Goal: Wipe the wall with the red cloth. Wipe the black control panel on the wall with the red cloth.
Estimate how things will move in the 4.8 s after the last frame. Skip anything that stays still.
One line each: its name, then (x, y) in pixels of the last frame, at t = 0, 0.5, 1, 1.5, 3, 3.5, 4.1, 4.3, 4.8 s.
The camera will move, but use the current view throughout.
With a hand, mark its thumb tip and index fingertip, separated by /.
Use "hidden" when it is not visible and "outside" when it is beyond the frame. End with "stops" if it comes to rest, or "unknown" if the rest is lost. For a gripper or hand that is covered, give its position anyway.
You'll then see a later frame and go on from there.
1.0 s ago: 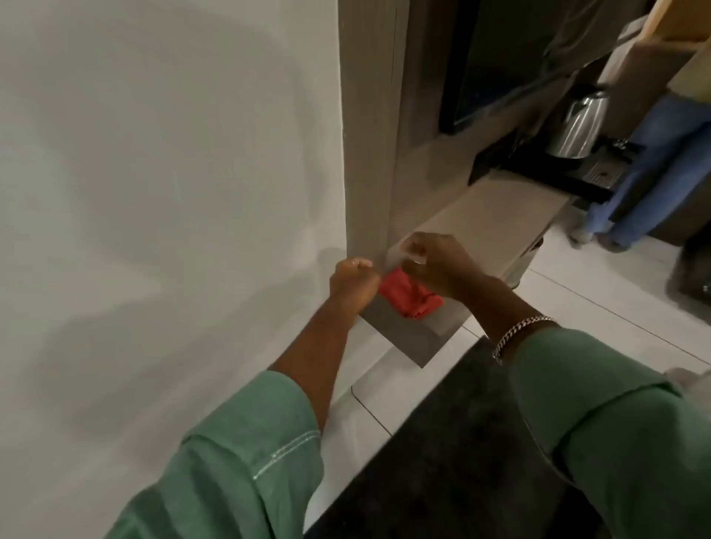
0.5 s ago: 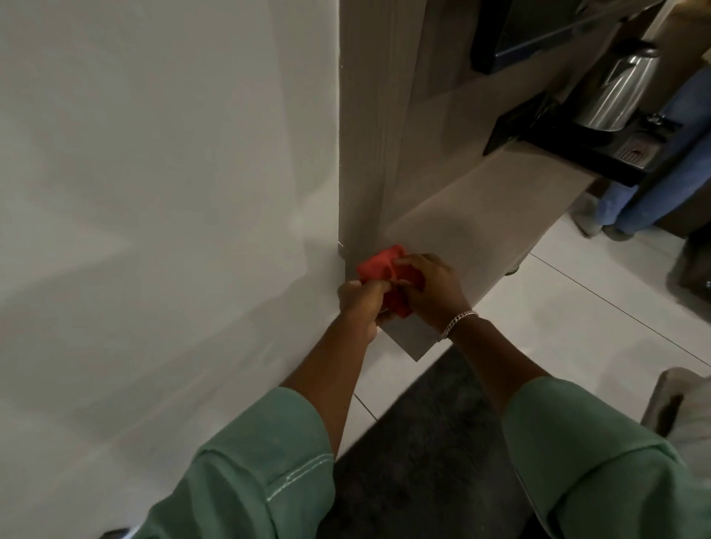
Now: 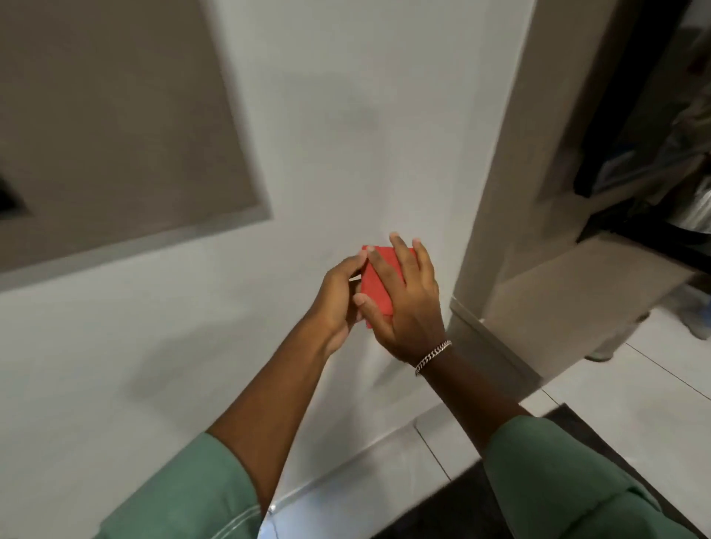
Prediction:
red cloth: (384, 284) outside outside outside outside outside outside outside outside
left hand: (362, 254)/(383, 261) outside outside outside outside outside outside outside outside
right hand: (361, 288)/(369, 250) outside outside outside outside outside outside outside outside

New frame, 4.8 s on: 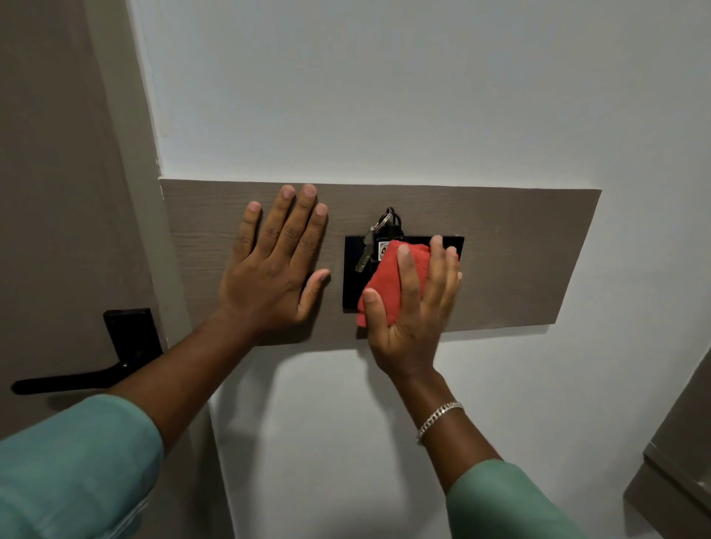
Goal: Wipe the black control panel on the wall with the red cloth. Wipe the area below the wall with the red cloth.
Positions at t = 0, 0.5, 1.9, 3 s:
red cloth: (397, 283) (395, 278) (436, 298) (707, 429)
left hand: (323, 261)/(314, 200) (324, 263)/(314, 200) (444, 288)/(431, 296) (705, 434)/(673, 405)
right hand: (370, 284)/(403, 245) (360, 284)/(386, 240) (426, 317)/(452, 255) outside

